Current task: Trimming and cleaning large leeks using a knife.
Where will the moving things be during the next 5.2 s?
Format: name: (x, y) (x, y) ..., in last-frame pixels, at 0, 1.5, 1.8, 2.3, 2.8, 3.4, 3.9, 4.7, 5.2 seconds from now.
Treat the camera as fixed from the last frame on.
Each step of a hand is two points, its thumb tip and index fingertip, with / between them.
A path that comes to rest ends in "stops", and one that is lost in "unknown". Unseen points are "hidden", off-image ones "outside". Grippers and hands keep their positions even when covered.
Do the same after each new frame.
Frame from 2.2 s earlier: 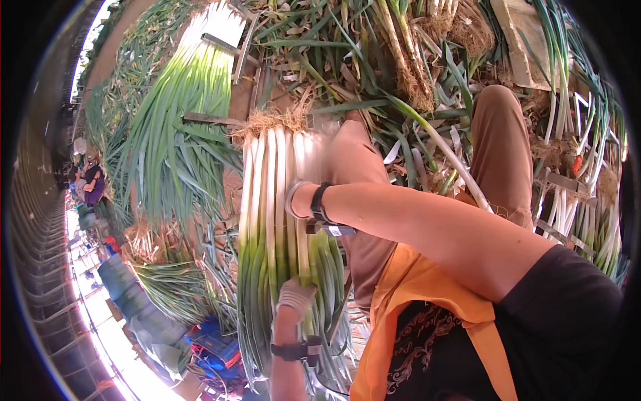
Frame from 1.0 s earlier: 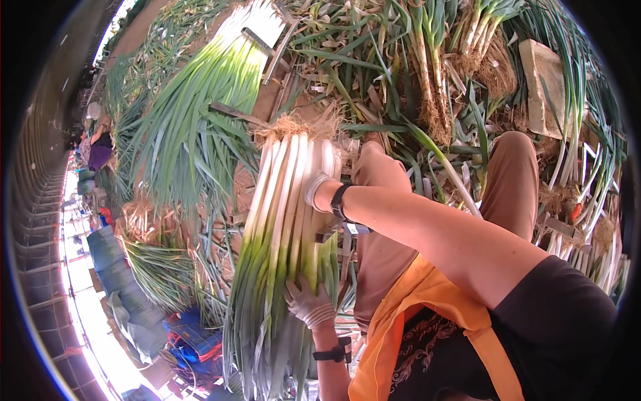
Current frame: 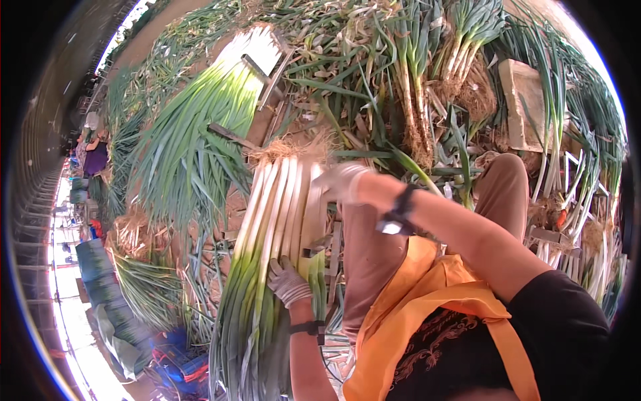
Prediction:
peeled leek with long white stalk: (416, 170) (288, 280) (265, 268) (270, 262) (280, 264) (294, 256) (288, 269) (290, 275) (288, 284)
left hand: (290, 269)/(282, 259) (289, 310)/(272, 301) (285, 297)/(278, 290) (275, 291)/(266, 285) (283, 290)/(275, 286) (300, 282)/(288, 274) (291, 297)/(283, 295) (283, 370)/(264, 364) outside/(259, 400)
right hand: (326, 198)/(319, 183) (309, 217)/(301, 219) (303, 222)/(296, 222) (310, 217)/(305, 214) (320, 218)/(310, 214) (308, 179)/(303, 175) (305, 183)/(299, 179) (308, 179)/(301, 175) (314, 181)/(304, 177)

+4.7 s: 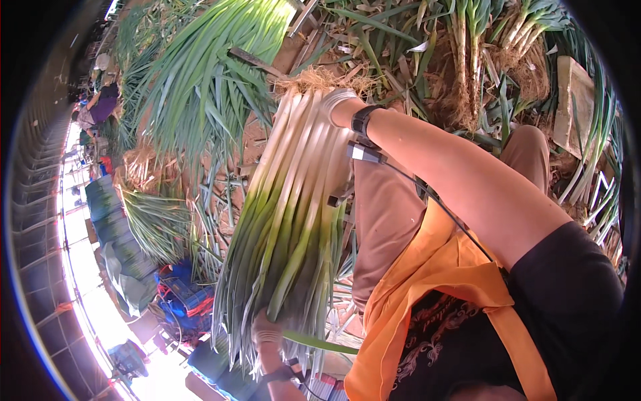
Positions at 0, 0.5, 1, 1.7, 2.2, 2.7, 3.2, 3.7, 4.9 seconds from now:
left hand: (288, 318)/(269, 310) (271, 347)/(259, 344) (323, 303)/(323, 294) (310, 319)/(315, 304) (293, 296)/(298, 298) (317, 310)/(321, 307) (293, 220)/(287, 211) (309, 216)/(299, 209) (300, 214)/(285, 205)
right hand: (339, 117)/(332, 111) (346, 120)/(335, 114) (343, 121)/(338, 119) (328, 212)/(317, 209) (330, 209)/(318, 205) (324, 214)/(313, 209) (328, 218)/(319, 208) (326, 216)/(322, 212) (363, 158)/(353, 155)

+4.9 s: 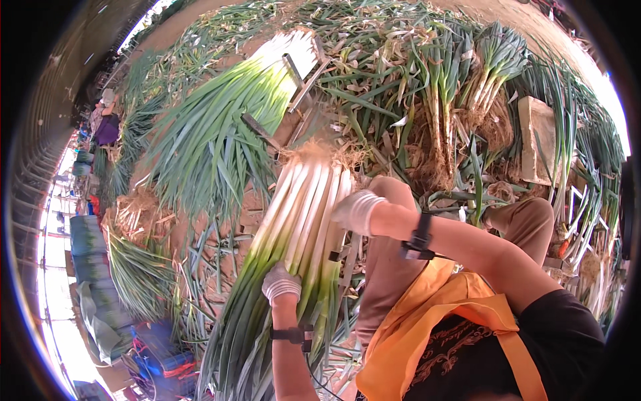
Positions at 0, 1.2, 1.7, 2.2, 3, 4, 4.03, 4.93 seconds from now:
large leek with broad green leaves: hidden hidden hidden hidden (442, 110) (526, 155) (524, 156) (511, 169)
left hand: (297, 277)/(283, 268) (319, 290)/(291, 272) (315, 289)/(292, 273) (301, 286)/(280, 274) (418, 187)/(418, 184) (534, 129)/(535, 121) (533, 128)/(532, 119) (527, 166)/(519, 159)
right hand: (356, 220)/(347, 219) (326, 212)/(321, 207) (330, 210)/(324, 207) (372, 179)/(369, 172) (440, 175)/(445, 187) (485, 265)/(478, 254) (488, 263)/(480, 251) (504, 186)/(495, 189)

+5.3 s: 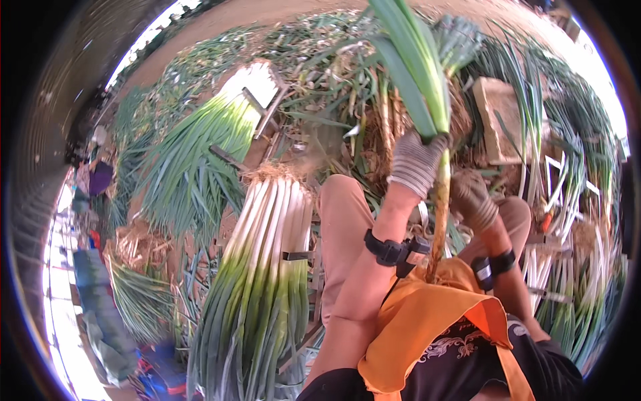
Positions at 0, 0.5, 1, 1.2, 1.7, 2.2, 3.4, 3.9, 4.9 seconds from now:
large leek with broad green leaves: (443, 150) (445, 152) (438, 150) (418, 148) (357, 87) (416, 144) (451, 149) (402, 159) (387, 176)
left hand: (449, 137)/(443, 133) (449, 136)/(446, 136) (434, 136)/(430, 132) (415, 132)/(416, 134) (346, 71)/(356, 66) (427, 127)/(418, 115) (287, 219)/(278, 209) (254, 253)/(241, 250) (254, 256)/(243, 256)
right hand: (454, 190)/(446, 185) (449, 184)/(449, 180) (450, 217)/(447, 217) (468, 250)/(466, 254) (459, 233)/(456, 210) (435, 217)/(431, 194) (443, 195)/(442, 195) (406, 190)/(407, 195) (393, 205)/(399, 211)

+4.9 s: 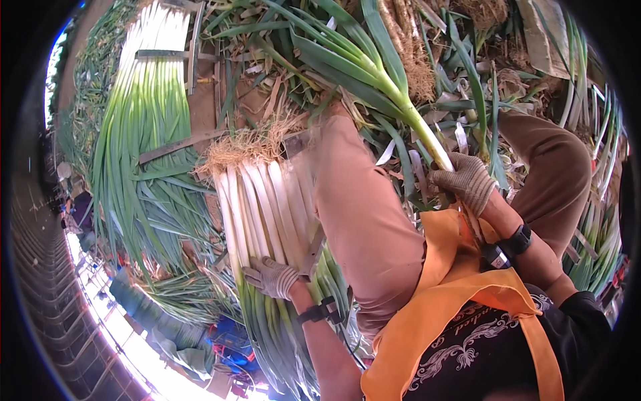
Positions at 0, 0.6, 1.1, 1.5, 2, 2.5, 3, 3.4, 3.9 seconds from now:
large leek with broad green leaves: (413, 118) (409, 111) (460, 212) (514, 238) (522, 334) (520, 267) (489, 335) (462, 296) (521, 370)
left hand: (264, 258)/(252, 261) (266, 256)/(254, 256) (428, 314)/(431, 236) (498, 284)/(501, 270) unknown
right hand: (432, 175)/(439, 178) (431, 180)/(430, 174) (464, 292)/(468, 262) (493, 314)/(492, 284) (482, 322)/(476, 292) (476, 290)/(484, 258) (481, 340)/(470, 325) (477, 334)/(471, 319) (504, 360)/(532, 332)

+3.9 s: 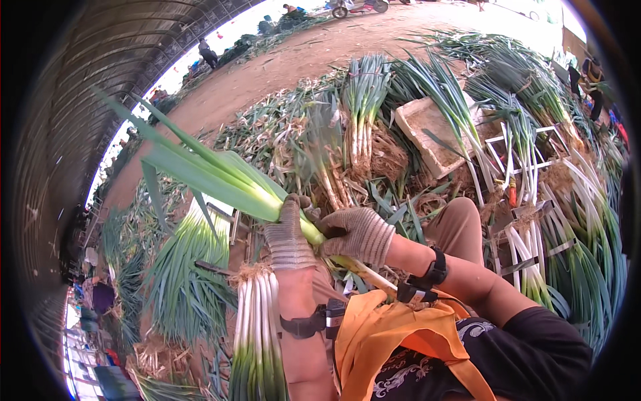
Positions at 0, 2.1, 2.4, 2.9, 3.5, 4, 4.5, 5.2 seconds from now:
large leek with broad green leaves: (303, 227) (246, 232) (281, 228) (297, 236) (305, 232) (258, 235) (215, 255) (189, 277)
left hand: (295, 199)/(296, 199) (238, 207)/(245, 210) (278, 207)/(279, 210) (286, 230)/(290, 220) (297, 218)/(300, 218) (248, 223)/(255, 224) (193, 244)/(201, 230) (167, 270)/(173, 254)
right hand: (325, 252)/(323, 232) (412, 259)/(411, 252) (353, 273)/(341, 248) (350, 273)/(347, 267) (356, 281)/(357, 274) (382, 291)/(379, 290) (343, 275)/(329, 273) (433, 256)/(430, 253)

